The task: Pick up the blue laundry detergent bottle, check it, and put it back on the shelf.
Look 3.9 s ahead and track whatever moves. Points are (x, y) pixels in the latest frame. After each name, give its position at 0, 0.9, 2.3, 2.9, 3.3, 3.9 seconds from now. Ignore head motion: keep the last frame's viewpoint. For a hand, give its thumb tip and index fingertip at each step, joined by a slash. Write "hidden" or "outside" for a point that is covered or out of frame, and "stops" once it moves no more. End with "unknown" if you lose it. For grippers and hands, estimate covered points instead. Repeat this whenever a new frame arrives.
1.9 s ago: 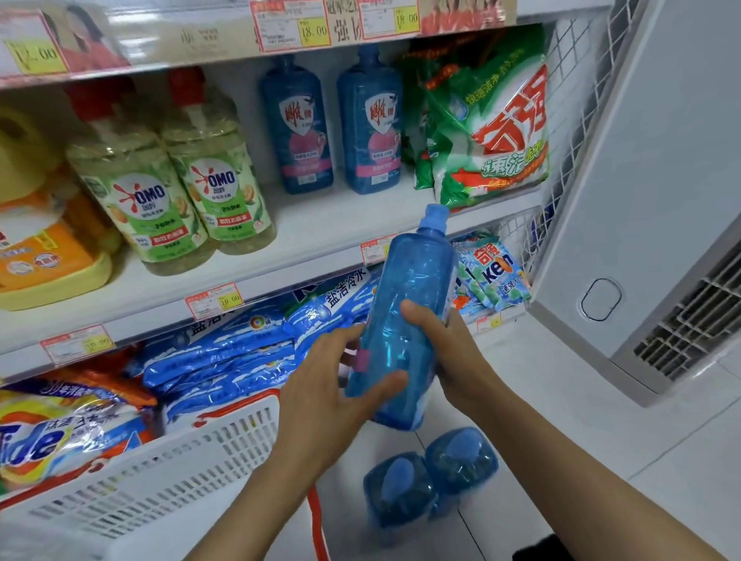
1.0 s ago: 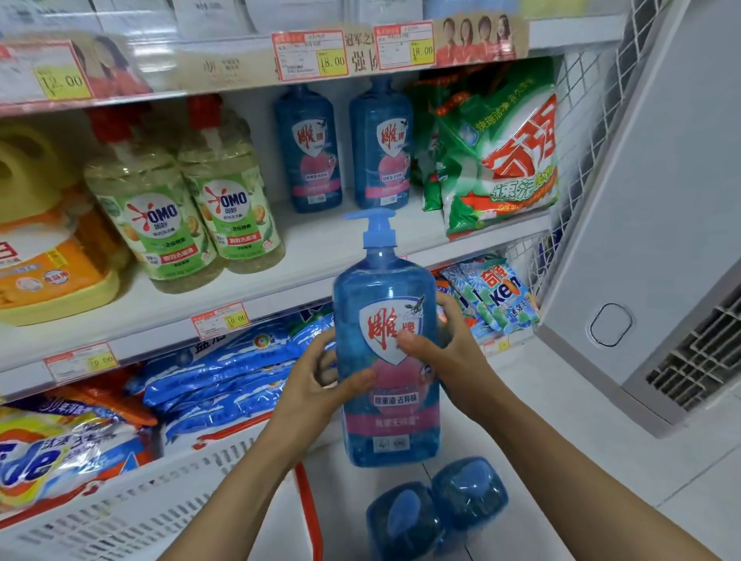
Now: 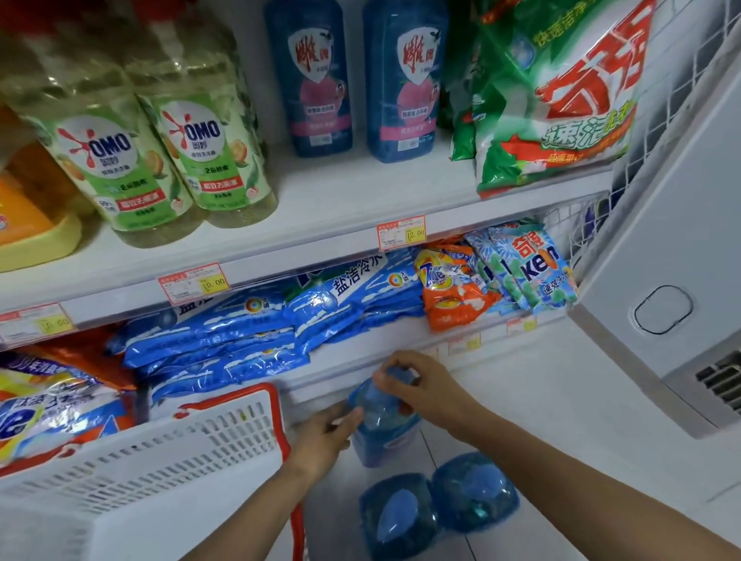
blue pump detergent bottle: (384, 416) (383, 449) stops
blue pump detergent bottle: (310, 72) (310, 72) (306, 97) (328, 162) (370, 303) (367, 353)
left hand: (364, 408)/(365, 402) (290, 260)/(290, 224) (293, 260)/(289, 221) (260, 183)/(264, 191) (339, 336)/(349, 322) (365, 403)/(345, 343)
right hand: (373, 375)/(379, 380) (357, 322)/(359, 311) (288, 112)/(332, 113) (331, 140)/(332, 177) (425, 262)/(360, 289) (434, 309)/(414, 314)

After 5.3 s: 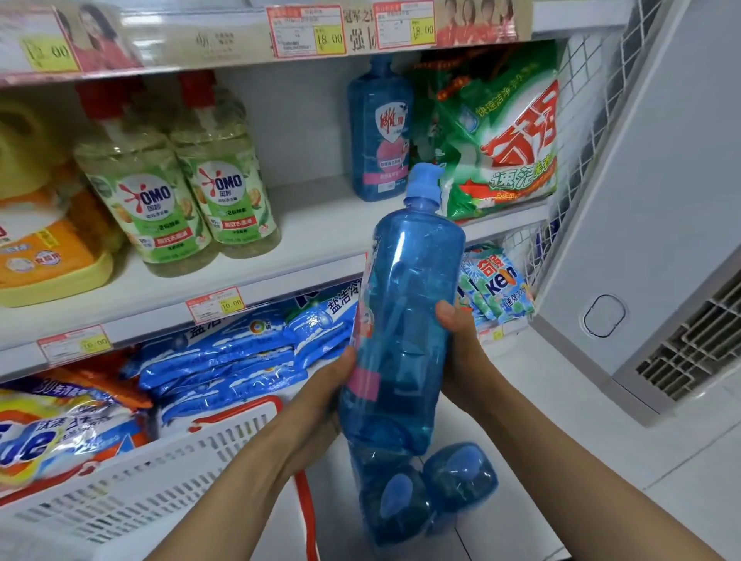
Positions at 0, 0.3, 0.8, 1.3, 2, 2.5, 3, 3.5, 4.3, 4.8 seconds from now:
blue pump detergent bottle: (376, 460) (376, 460) (376, 460) hidden hidden hidden hidden (380, 444) (364, 325) (354, 195)
blue pump detergent bottle: (403, 324) (361, 309) (342, 216) (317, 153) (312, 146) (314, 137) (295, 103) stops
left hand: (367, 357)/(395, 353) (378, 346)/(345, 337) (333, 243)/(325, 236) (321, 197)/(303, 192) (329, 177)/(280, 161) (330, 169)/(289, 148) (351, 215)/(350, 200) (357, 461)/(359, 414) (378, 341)/(340, 299) (333, 143)/(336, 172)
right hand: (419, 303)/(396, 291) (372, 304)/(376, 285) (344, 212)/(367, 206) (314, 156)/(336, 135) (372, 153)/(411, 124) (359, 162)/(404, 127) (361, 189)/(374, 160) (373, 439)/(368, 421) (347, 283)/(340, 219) (358, 185)/(363, 168)

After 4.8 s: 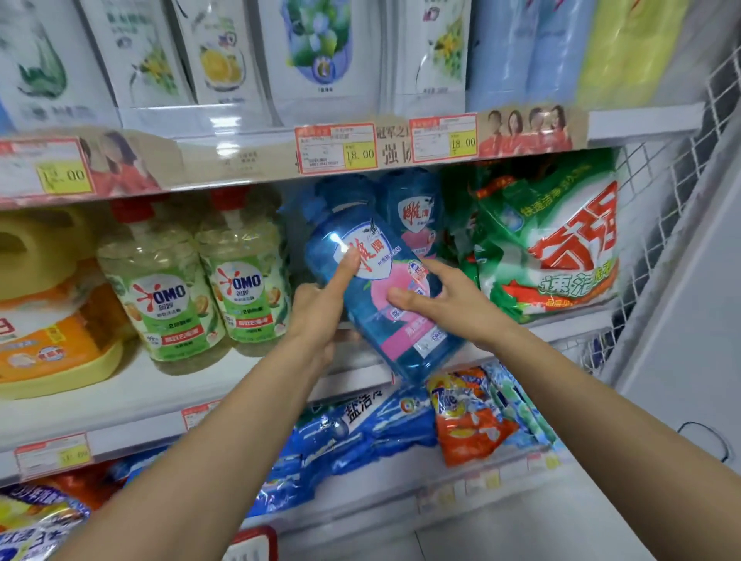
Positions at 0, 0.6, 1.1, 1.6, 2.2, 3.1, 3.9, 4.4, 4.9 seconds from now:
blue pump detergent bottle: (382, 291) (361, 259) (354, 247) (352, 215) stops
blue pump detergent bottle: outside outside outside outside outside (363, 347) (358, 263) (357, 263) (359, 255)
left hand: (359, 249)/(361, 275) (357, 232)/(338, 216) (354, 247)/(337, 233) outside outside (392, 368)/(327, 300) (365, 249)/(333, 240) (372, 246)/(338, 234) outside/(428, 503)
right hand: (384, 295)/(392, 270) (363, 275)/(382, 249) (353, 266)/(382, 242) outside outside (370, 304)/(377, 216) (377, 298)/(395, 252) (362, 302)/(388, 274) (490, 544)/(476, 494)

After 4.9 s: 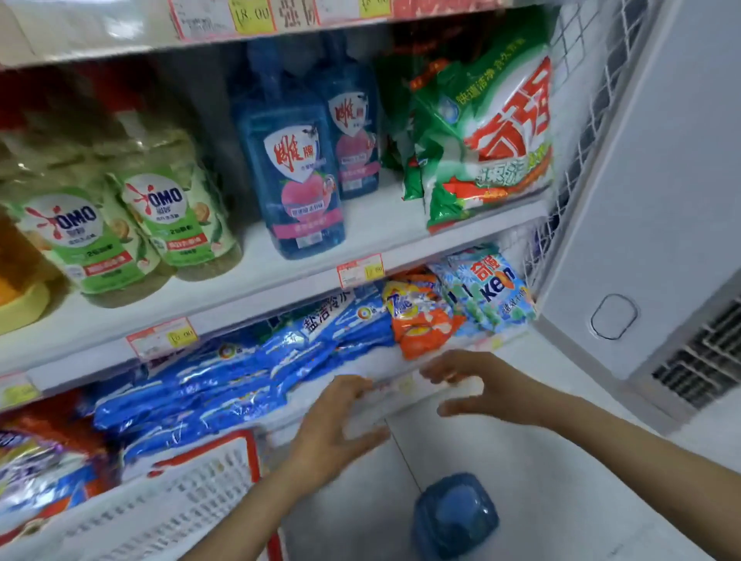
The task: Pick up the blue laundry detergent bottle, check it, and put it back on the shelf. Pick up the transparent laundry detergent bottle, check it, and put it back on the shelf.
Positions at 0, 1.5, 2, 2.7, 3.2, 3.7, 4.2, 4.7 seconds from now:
blue pump detergent bottle: (455, 517) (403, 162) (383, 145) (375, 154) stops
clear OMO bottle with red pump: (171, 194) (171, 194) (171, 194) (171, 194) (171, 194) (164, 200) (160, 189) (245, 369)
left hand: (397, 432)/(381, 386) (381, 191)/(339, 133) (333, 201)/(285, 141) (312, 194)/(250, 160) (187, 243)/(132, 201) (118, 276)/(41, 206) (89, 292)/(54, 232) (206, 430)/(240, 419)
right hand: (436, 408)/(424, 372) (394, 226)/(439, 133) (387, 184)/(411, 102) (376, 168)/(397, 130) (263, 174)/(274, 124) (100, 203)/(179, 163) (107, 220)/(177, 136) (233, 311)/(267, 301)

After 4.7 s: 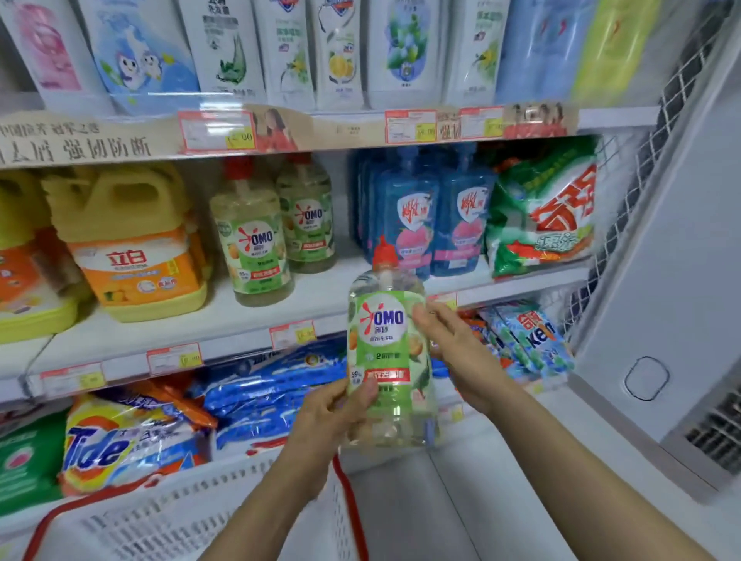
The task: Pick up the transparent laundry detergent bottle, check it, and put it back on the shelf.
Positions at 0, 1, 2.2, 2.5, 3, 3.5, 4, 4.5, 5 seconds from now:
clear OMO bottle with red pump: (389, 353) (460, 385) (447, 404) (451, 420) (467, 494) (465, 509) stops
clear OMO bottle with red pump: (251, 237) (251, 237) (251, 237) (251, 237) (251, 237) (251, 237) (251, 237) (258, 243) (276, 253)
left hand: (387, 380)/(387, 386) (440, 409)/(446, 411) (471, 456)/(414, 403) (465, 457)/(425, 401) (471, 503)/(451, 473) (465, 529)/(446, 499) (285, 326)/(267, 294) (255, 346)/(235, 308) (243, 345)/(224, 299)
right hand: (408, 305)/(404, 308) (454, 341)/(475, 339) (470, 299)/(449, 329) (451, 360)/(455, 363) (464, 474)/(464, 470) (465, 505)/(459, 494) (347, 293)/(347, 278) (247, 260)/(271, 232) (267, 292)/(300, 235)

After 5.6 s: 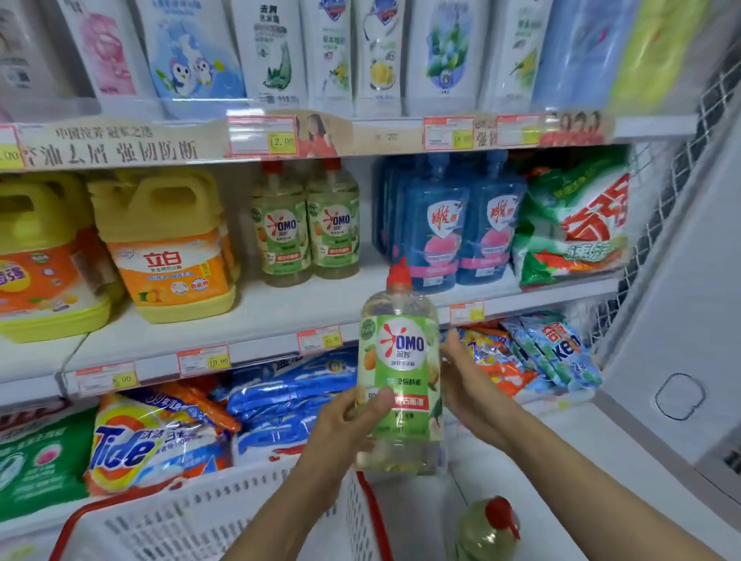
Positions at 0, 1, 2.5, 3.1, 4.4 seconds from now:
clear OMO bottle with red pump: (486, 532) (486, 532) (486, 532) (497, 534) outside
clear OMO bottle with red pump: (399, 376) (448, 392) (440, 428) (453, 526) outside
left hand: (399, 392)/(397, 394) (434, 400)/(443, 420) (439, 366)/(411, 361) (455, 484)/(434, 487) (411, 424)/(395, 406)
right hand: (441, 329)/(402, 344) (438, 356)/(466, 345) (433, 447)/(421, 375) (481, 512)/(485, 500) (454, 449)/(452, 442)

